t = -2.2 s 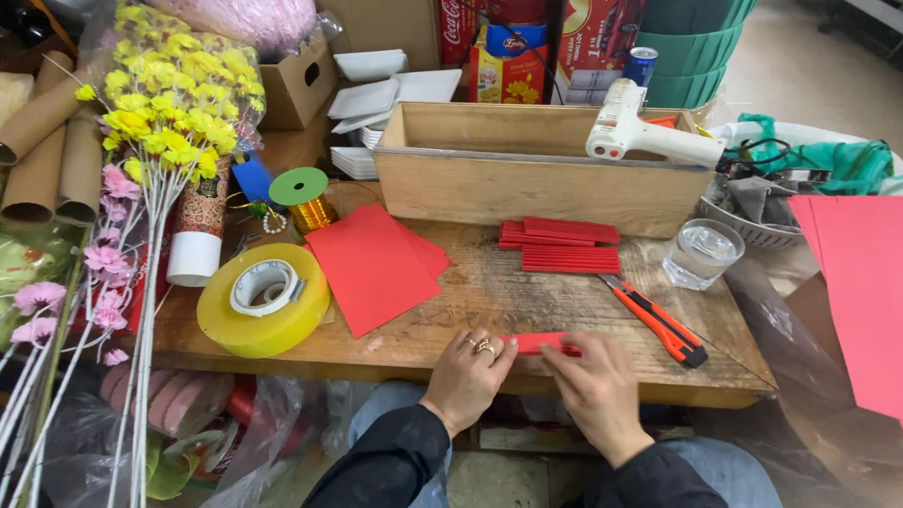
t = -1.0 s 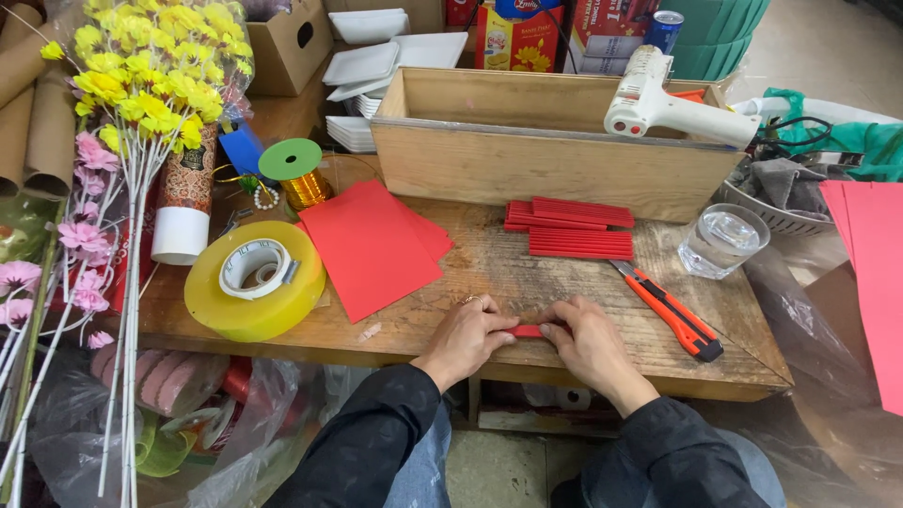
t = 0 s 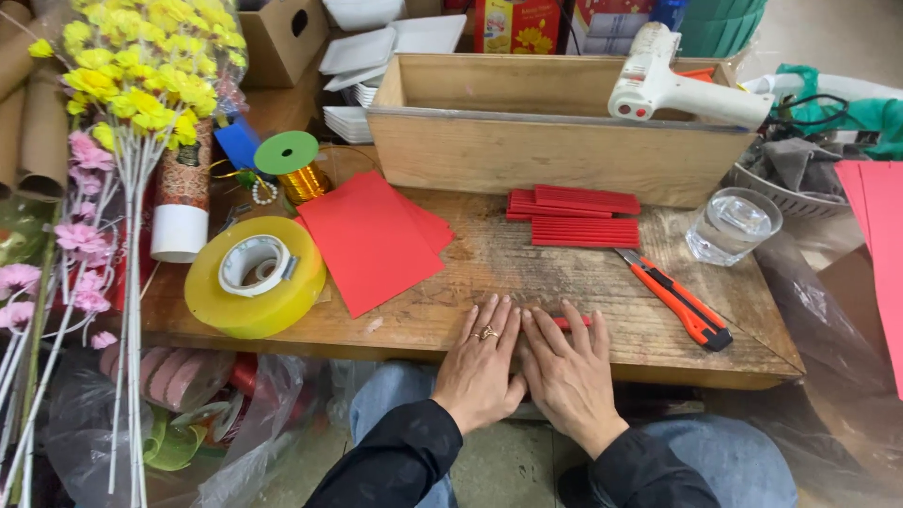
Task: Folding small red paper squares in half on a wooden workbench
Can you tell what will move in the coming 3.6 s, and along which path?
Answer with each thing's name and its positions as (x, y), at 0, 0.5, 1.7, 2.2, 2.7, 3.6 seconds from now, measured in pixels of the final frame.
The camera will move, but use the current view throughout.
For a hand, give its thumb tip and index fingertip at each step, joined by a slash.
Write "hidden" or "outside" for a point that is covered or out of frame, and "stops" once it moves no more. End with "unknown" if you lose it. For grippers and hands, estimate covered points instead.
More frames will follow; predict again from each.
pleated red paper strip: (543, 323) (526, 323) (509, 370) (490, 454) (536, 358) (507, 205)
left hand: (522, 376)/(518, 309) (568, 408)/(560, 314) (549, 412)/(548, 393) (494, 380)/(506, 392) (429, 373)/(443, 380) (449, 366)/(460, 372)
right hand: (526, 352)/(523, 316) (578, 351)/(573, 315) (557, 420)/(555, 428) unknown

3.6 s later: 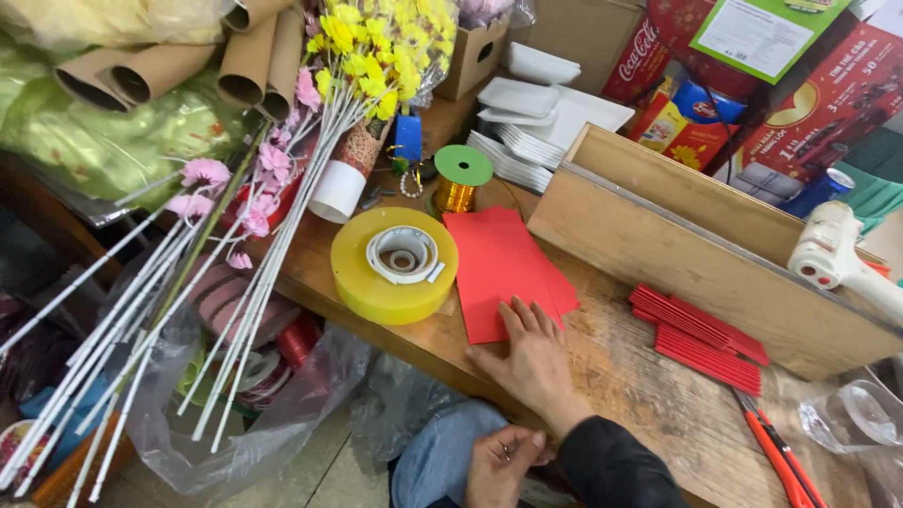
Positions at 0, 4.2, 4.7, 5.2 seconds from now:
red paper sheet: (501, 275) hidden hidden (651, 502)

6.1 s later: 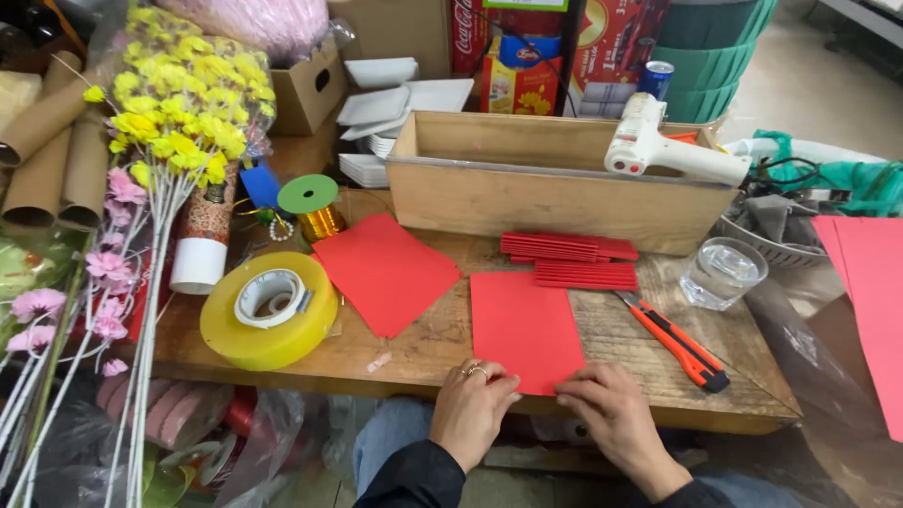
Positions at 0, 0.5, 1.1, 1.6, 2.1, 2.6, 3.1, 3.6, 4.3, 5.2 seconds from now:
left hand: (518, 393)/(516, 383) (520, 397)/(519, 384) (538, 400)/(529, 361) (573, 445)/(547, 371) (560, 447)/(547, 373) (559, 449)/(547, 373) (547, 458)/(545, 372) (564, 458)/(547, 369) (514, 454)/(480, 361) (501, 384)/(506, 398)
right hand: (561, 399)/(555, 388) (560, 403)/(554, 383) (556, 377)/(558, 376) (570, 390)/(568, 363) (544, 426)/(555, 372) (548, 426)/(556, 373) (546, 431)/(557, 374) (571, 420)/(589, 372) (573, 421)/(593, 375) (572, 448)/(569, 397)

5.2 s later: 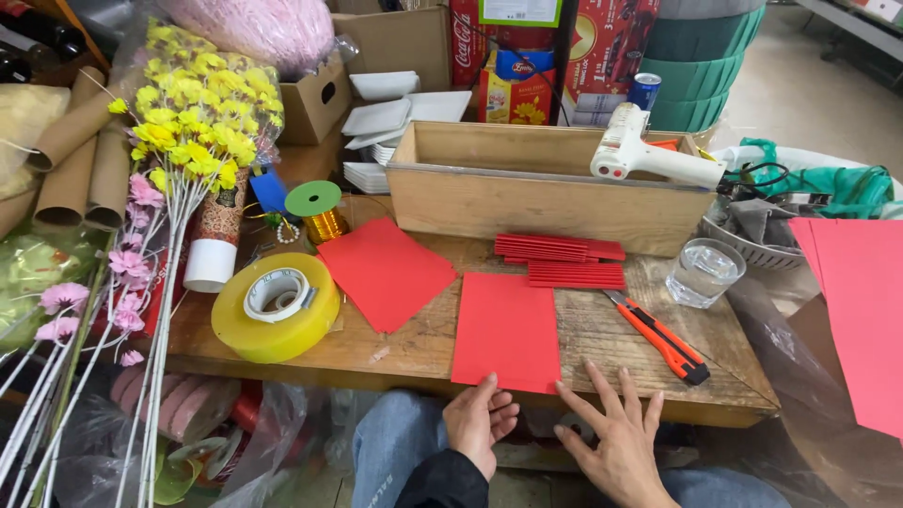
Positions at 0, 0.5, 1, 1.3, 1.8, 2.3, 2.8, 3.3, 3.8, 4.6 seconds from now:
red paper sheet: (506, 332) (504, 323) (519, 328) (521, 322) stops
left hand: (493, 373)/(497, 386) (510, 385)/(513, 379) (518, 382)/(520, 367) (498, 374)/(505, 366) (502, 370)/(505, 363) (499, 378)/(503, 369) (557, 430)/(520, 370) (554, 432)/(520, 368) (541, 434)/(519, 368) (577, 442)/(553, 369)
right hand: (559, 433)/(557, 385) (627, 404)/(647, 373) (561, 388)/(559, 371) (554, 383)/(551, 370) (555, 367)/(551, 363) (556, 375)/(550, 367) (555, 371)/(551, 363) (567, 402)/(564, 366) (538, 403)/(529, 364) (573, 404)/(570, 364)

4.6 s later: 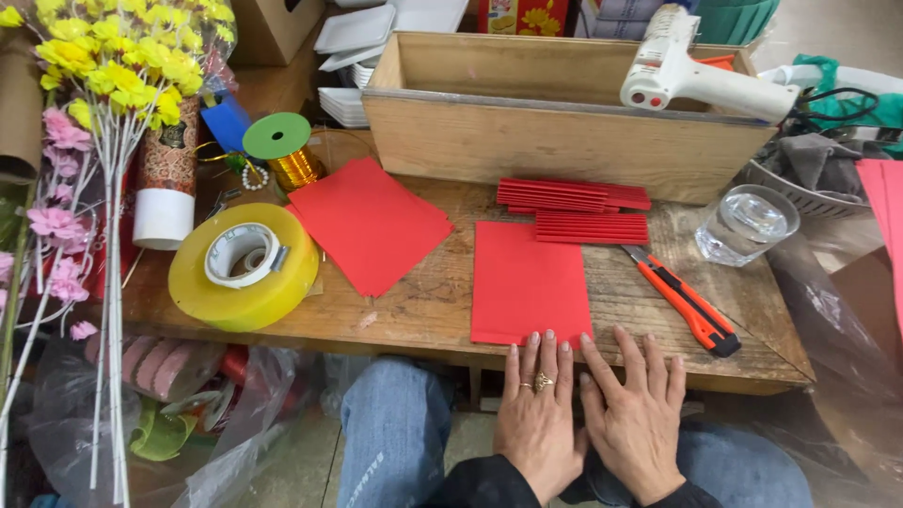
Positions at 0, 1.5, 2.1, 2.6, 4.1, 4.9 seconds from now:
red paper sheet: (529, 284) (537, 289) (521, 306) (515, 308) (523, 295) (522, 294)
left hand: (590, 424)/(566, 345) outside/(688, 487) (517, 344)/(525, 352) (492, 364)/(503, 352) (500, 346)/(510, 336) (539, 394)/(508, 338)
right hand: (586, 383)/(585, 339) (588, 394)/(592, 342) (571, 409)/(567, 368) (642, 390)/(652, 360) (562, 341)/(560, 341) (561, 342)/(561, 336)

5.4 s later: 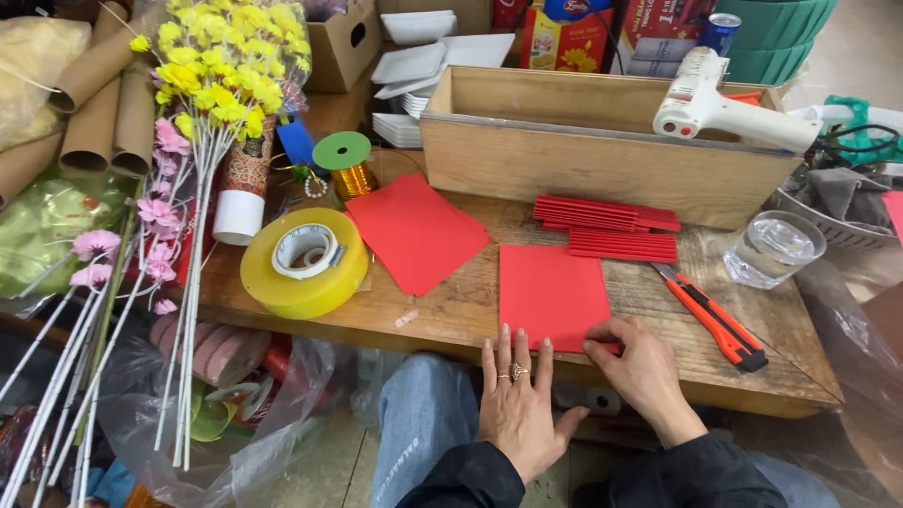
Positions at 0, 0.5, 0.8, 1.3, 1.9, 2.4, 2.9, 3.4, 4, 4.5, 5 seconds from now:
red paper sheet: (553, 296) (554, 293) (556, 292) (564, 296) (567, 298) (541, 310) (527, 311) (560, 314) (565, 300) stops
left hand: (585, 411)/(547, 339) (575, 417)/(546, 339) (562, 416)/(549, 338) (580, 420)/(555, 337) (577, 429)/(552, 343) (523, 393)/(495, 385) (536, 359)/(541, 304) (575, 373)/(580, 339) (540, 348)/(548, 345) (545, 348)/(546, 348) (548, 348)/(549, 345)
right hand: (588, 346)/(590, 341) (576, 379)/(570, 341) (560, 374)/(559, 335) (623, 377)/(621, 343) (624, 384)/(623, 347) (603, 391)/(601, 351) (645, 392)/(666, 351) (612, 377)/(609, 356) (605, 360)/(605, 352) (603, 344)/(605, 341) (603, 346)/(606, 340)

